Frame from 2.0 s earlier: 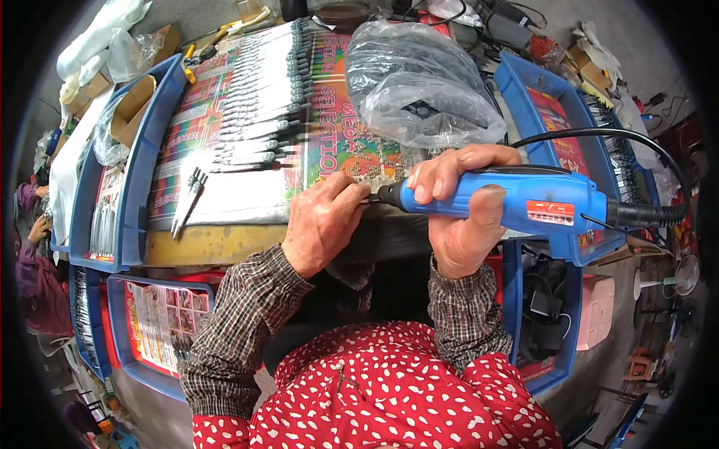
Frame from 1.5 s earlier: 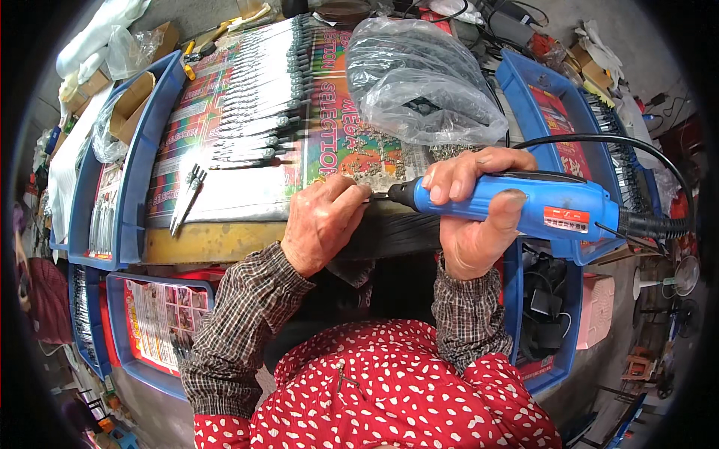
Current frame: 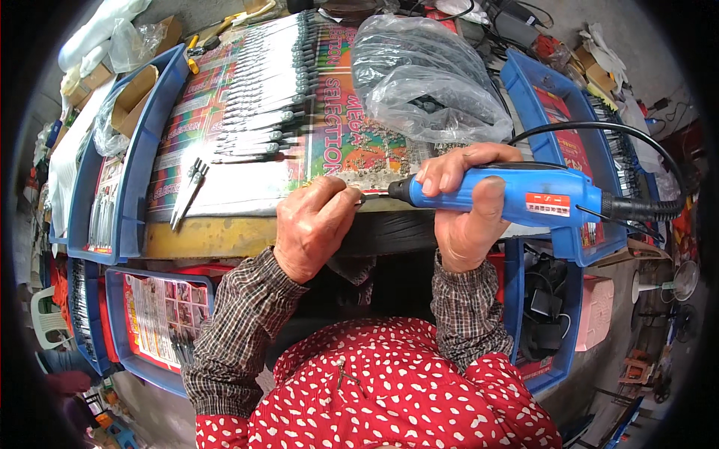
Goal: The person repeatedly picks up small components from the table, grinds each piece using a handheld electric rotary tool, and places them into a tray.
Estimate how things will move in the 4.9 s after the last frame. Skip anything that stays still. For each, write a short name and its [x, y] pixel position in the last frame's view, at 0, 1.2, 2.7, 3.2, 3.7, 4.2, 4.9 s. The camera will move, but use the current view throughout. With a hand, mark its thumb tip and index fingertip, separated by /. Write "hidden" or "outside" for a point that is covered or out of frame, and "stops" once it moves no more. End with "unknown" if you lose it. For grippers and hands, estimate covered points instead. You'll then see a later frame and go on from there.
blue electric rotary tool: [506, 194] [518, 211] [521, 247] [477, 281] [463, 285] [454, 285] [415, 283]
silver metal component with dark head: [359, 200] [360, 205] [334, 237] [335, 273] [345, 280] [347, 261] [351, 258]
left hand: [348, 205]/[356, 192] [352, 211]/[357, 198] [333, 242]/[333, 231] [334, 264]/[338, 257] [350, 259]/[354, 260] [353, 255]/[357, 258] [357, 255]/[360, 259]
right hand: [484, 183]/[477, 151] [541, 224]/[498, 161] [534, 268]/[507, 190] [486, 331]/[442, 233] [465, 335]/[431, 241] [487, 339]/[427, 242] [433, 350]/[382, 248]

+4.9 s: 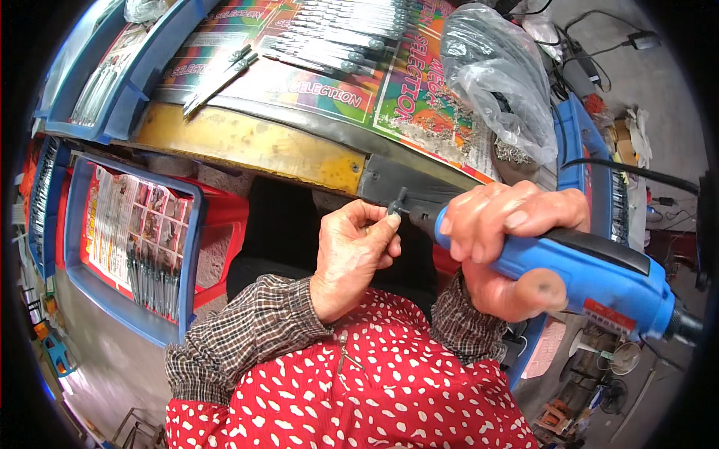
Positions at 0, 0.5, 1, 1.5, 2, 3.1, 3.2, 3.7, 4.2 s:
blue electric rotary tool: [556, 266] [560, 264] [557, 273] [552, 262] [550, 250] [578, 262] [579, 261] [580, 252] [583, 247]
silver metal component with dark head: [392, 218] [394, 217] [394, 216] [393, 216] [393, 215] [236, 88] [244, 82] [225, 91] [225, 91]
silver metal component with dark head: [302, 63] [302, 63] [302, 63] [302, 63] [302, 63] [302, 63] [302, 63] [302, 63] [339, 73]
right hand: [552, 333]/[523, 222] [505, 315]/[533, 206] [504, 350]/[524, 226] [552, 340]/[520, 209] [545, 321]/[508, 188] [545, 291]/[551, 211] [545, 286]/[552, 210] [541, 270]/[553, 205] [543, 252]/[557, 199]

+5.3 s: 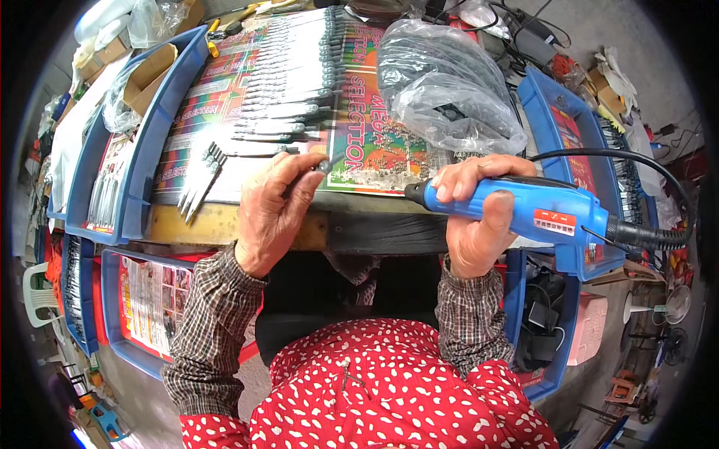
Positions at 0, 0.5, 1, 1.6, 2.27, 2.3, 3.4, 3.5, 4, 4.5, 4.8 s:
blue electric rotary tool: [513, 204] [517, 203] [530, 221] [525, 232] [536, 239] stops
silver metal component with dark head: [303, 176] [337, 204] [378, 215] [371, 218] hidden hidden hidden hidden hidden hidden hidden
left hand: [318, 176]/[319, 159] [344, 206]/[347, 189] [369, 221]/[375, 210] [370, 223]/[371, 213] [368, 222]/[380, 205] [367, 222]/[381, 205] [364, 224]/[379, 205] [364, 224]/[378, 206] [361, 228]/[381, 207] [361, 226]/[376, 210] [365, 222]/[376, 208]
right hand: [491, 194]/[493, 162] [509, 196]/[499, 161] [552, 234]/[522, 176] [550, 261]/[519, 187] [552, 257]/[524, 190] [554, 257]/[525, 190] [551, 252]/[527, 191] [550, 253]/[526, 192] [548, 251]/[527, 191] stops

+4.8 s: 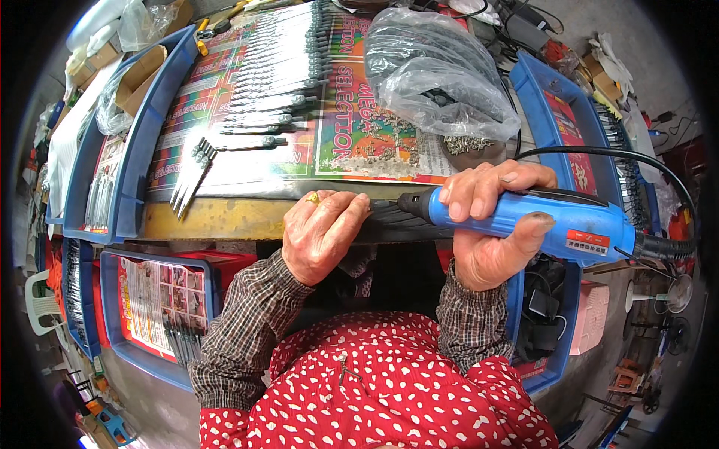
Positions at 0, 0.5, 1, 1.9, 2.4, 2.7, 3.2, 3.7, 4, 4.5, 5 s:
blue electric rotary tool: [528, 217] [530, 218] [533, 230] [490, 260] [492, 246] [493, 248] [498, 253] [489, 273] [488, 270] [481, 278] [471, 274]
silver metal component with dark head: hidden [368, 204] [349, 215] [340, 265] [355, 237] [354, 236] [358, 237] [347, 247] [343, 265] [347, 266] [352, 245]
left hand: [355, 211]/[364, 195] [358, 208]/[367, 189] [354, 219]/[352, 203] [342, 253]/[346, 246] [358, 240]/[363, 237] [359, 238]/[364, 235] [362, 239]/[366, 235] [347, 245]/[352, 240] [346, 246]/[351, 248] [353, 242]/[356, 249] [357, 242]/[357, 251]
right hand: [537, 229]/[517, 171] [541, 228]/[516, 171] [543, 244]/[522, 179] [496, 289]/[478, 204] [498, 254]/[475, 196] [499, 259]/[474, 197] [502, 264]/[479, 200] [483, 295]/[471, 214] [452, 303]/[461, 220] [492, 326]/[452, 229] [496, 327]/[445, 233]

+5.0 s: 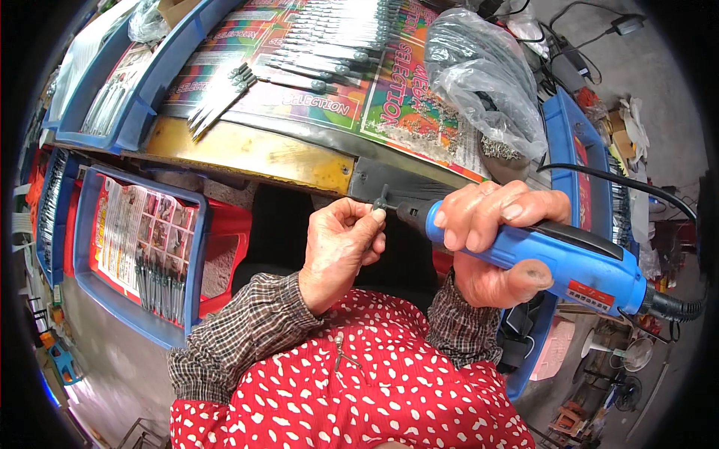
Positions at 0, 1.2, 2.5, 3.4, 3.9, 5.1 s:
blue electric rotary tool: [536, 251] [527, 238] [523, 243] [543, 233] [547, 227] [558, 206]
silver metal component with dark head: [376, 213] [379, 209] [376, 207] [215, 86] [219, 76] [210, 83]
silver metal component with dark head: [293, 80] [293, 80] [293, 80] [293, 80] [293, 80] [325, 83]
left hand: [383, 211]/[379, 221] [385, 208]/[384, 216] [384, 207]/[384, 215] [217, 93]/[215, 87] [214, 80]/[218, 69] [329, 95]/[334, 80]
right hand: [549, 303]/[517, 211] [518, 295]/[480, 179] [513, 279]/[482, 175] [519, 242]/[516, 188] [515, 233]/[517, 184] [541, 193]/[540, 165]

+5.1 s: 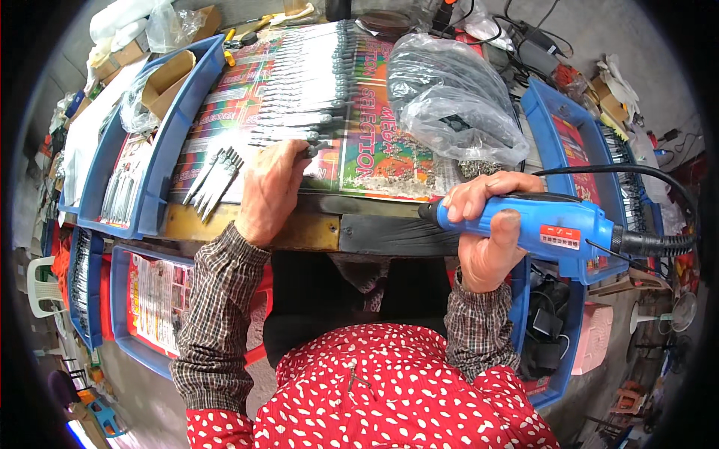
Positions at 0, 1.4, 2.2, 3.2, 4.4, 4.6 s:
blue electric rotary tool: [524, 220] [516, 193] [525, 210] [521, 200] [493, 161] [500, 167]
silver metal component with dark head: [297, 155] [366, 201] [371, 209] [378, 212] stops
left hand: [305, 162]/[306, 149] [362, 210]/[369, 197] [365, 218]/[367, 212] [360, 224]/[374, 203] [360, 225]/[370, 207] [360, 224]/[369, 206]
right hand: [498, 215]/[501, 182] [489, 177]/[493, 158] [539, 221]/[512, 169] [540, 208]/[500, 160] [459, 140]/[472, 124] [474, 149]/[483, 128]

